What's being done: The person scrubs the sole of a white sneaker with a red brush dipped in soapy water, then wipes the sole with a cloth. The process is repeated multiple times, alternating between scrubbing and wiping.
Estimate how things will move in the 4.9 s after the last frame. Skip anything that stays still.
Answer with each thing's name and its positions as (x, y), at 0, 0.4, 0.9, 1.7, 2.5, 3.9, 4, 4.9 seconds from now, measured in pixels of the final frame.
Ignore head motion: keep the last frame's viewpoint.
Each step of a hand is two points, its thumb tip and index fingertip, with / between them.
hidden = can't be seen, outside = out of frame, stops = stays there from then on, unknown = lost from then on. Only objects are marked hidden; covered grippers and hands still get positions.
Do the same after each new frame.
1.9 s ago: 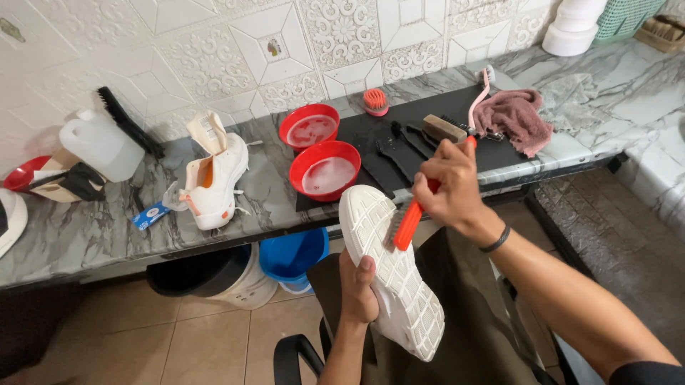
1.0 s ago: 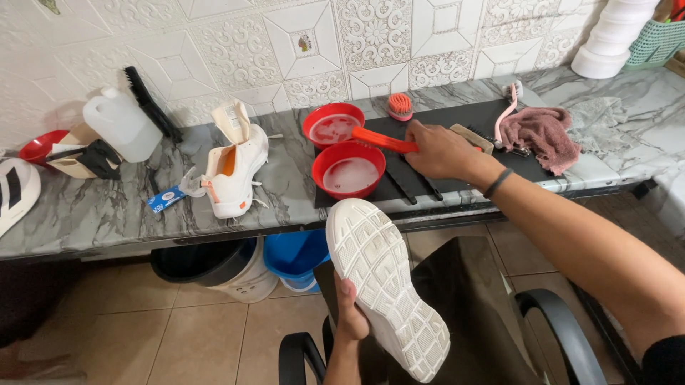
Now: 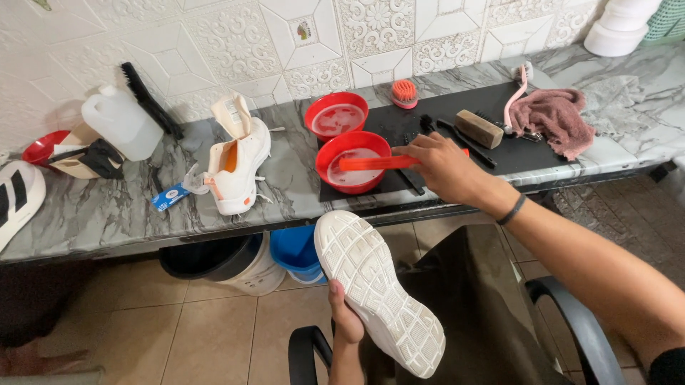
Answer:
white sneaker: (378, 291) (403, 292) (468, 296) (462, 305) (453, 299) (404, 304) (408, 302) (420, 302)
red long-handled brush: (402, 161) (485, 255) (513, 242) (496, 247) (512, 226) (522, 207) (525, 203) (509, 183)
left hand: (333, 284)/(345, 243) (363, 285)/(378, 250) (458, 291)/(458, 249) (450, 293)/(459, 263) (439, 290)/(451, 252) (365, 286)/(388, 264) (367, 285)/(394, 258) (385, 286)/(403, 267)
right hand: (413, 161)/(395, 150) (487, 255)/(474, 255) (507, 223)/(511, 250) (493, 224)/(502, 244) (506, 212)/(520, 235) (507, 195)/(524, 216) (512, 190)/(528, 212) (479, 201)/(503, 212)

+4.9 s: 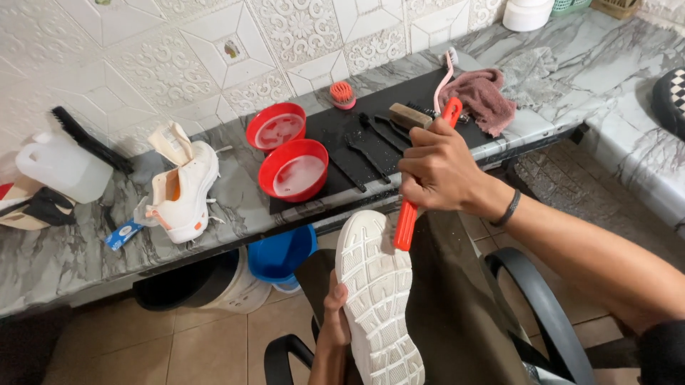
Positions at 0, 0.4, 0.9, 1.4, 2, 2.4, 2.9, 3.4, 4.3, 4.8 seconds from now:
white sneaker: (377, 299) (380, 303) (378, 298) (363, 303) (354, 303) (361, 300) (371, 298) stops
red long-handled brush: (424, 174) (426, 208) (444, 156) (330, 157) (331, 146) (374, 142) (377, 166) (384, 182) (382, 171) (394, 170)
left hand: (341, 290)/(359, 268) (348, 293)/(361, 269) (343, 297)/(349, 277) (332, 298)/(343, 267) (316, 295)/(330, 267) (315, 291)/(335, 259) (331, 290)/(348, 261) (336, 282)/(353, 257) (333, 271)/(361, 254) (341, 279)/(358, 261)
right hand: (400, 196)/(424, 203) (408, 204)/(431, 212) (427, 147)/(446, 159) (335, 159)/(329, 157) (342, 149)/(320, 144) (360, 138)/(369, 150) (356, 185)/(379, 183) (364, 195)/(387, 196) (363, 182)/(385, 182) (375, 189)/(399, 186)

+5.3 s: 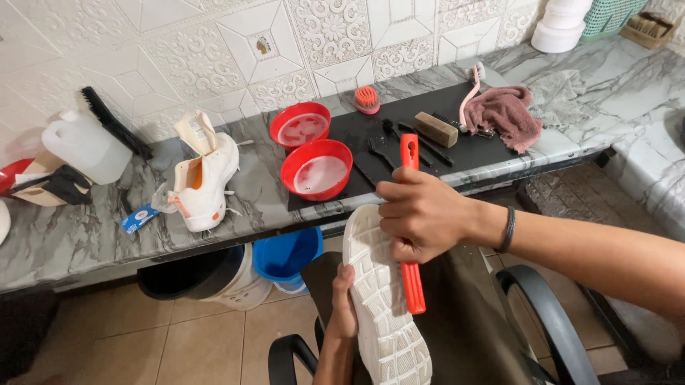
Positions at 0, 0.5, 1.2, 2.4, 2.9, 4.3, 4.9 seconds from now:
white sneaker: (383, 297) (395, 307) (393, 301) (337, 272) (398, 274) (348, 248) (386, 268)
red long-handled brush: (409, 225) (395, 217) (406, 185) (405, 154) stops
dusty pink cloth: (504, 115) (504, 115) (504, 115) (506, 103) (439, 238) (412, 288) (413, 198)
left hand: (346, 271)/(366, 271) (361, 257)/(376, 269) (362, 259)/(386, 264) (298, 271)/(324, 247) (391, 265)/(400, 235) (353, 257)/(343, 233) (375, 288)/(369, 240)
right hand: (391, 221)/(413, 217) (376, 215)/(398, 212) (386, 203)/(407, 205) (524, 90)/(528, 96) (450, 249)/(432, 207) (440, 288)/(423, 264) (427, 199)/(405, 183)

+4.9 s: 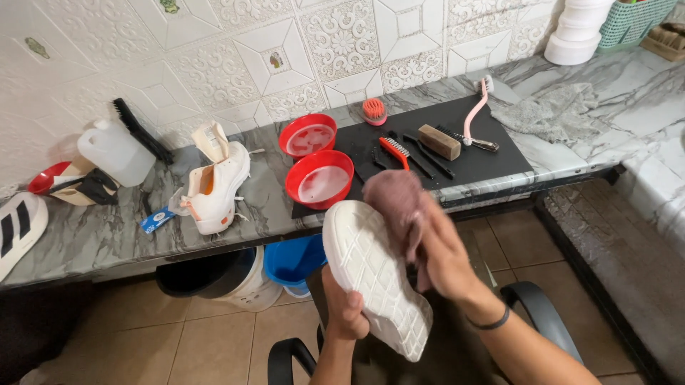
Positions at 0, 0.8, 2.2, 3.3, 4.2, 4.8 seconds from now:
white sneaker: (375, 278) (358, 267) (329, 259) (398, 286) (344, 280) (306, 299)
red long-handled brush: (402, 160) (402, 160) (402, 160) (402, 160) (402, 160) (401, 140)
dusty pink cloth: (399, 212) (395, 259) (429, 281) (518, 137) stops
left hand: (362, 297)/(361, 250) (359, 280)/(354, 248) (309, 255)/(302, 225) (429, 351)/(438, 354) (318, 258)/(325, 239) (257, 268)/(271, 266)
right hand: (417, 213)/(399, 196) (401, 260)/(390, 240) (448, 276)/(436, 265) (431, 272)/(394, 254) (474, 192)/(474, 166) (408, 147)/(421, 154)

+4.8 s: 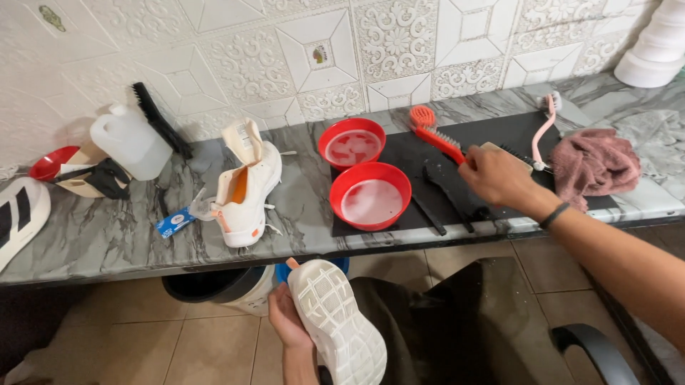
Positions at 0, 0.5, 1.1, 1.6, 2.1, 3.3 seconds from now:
white sneaker: (336, 325) (363, 330) (349, 330) (341, 329) (417, 350) outside
red long-handled brush: (460, 158) (378, 143) (396, 184) (411, 183) (531, 226) (522, 308)
left hand: (283, 286)/(298, 285) (324, 296)/(337, 285) (303, 296)/(308, 283) (281, 296)/(290, 292) (361, 279)/(378, 275) (458, 280)/(456, 299)
right hand: (461, 165)/(475, 173) (380, 140)/(391, 130) (399, 182)/(415, 169) (420, 188)/(422, 174) (519, 209)/(526, 224) (476, 292)/(501, 291)

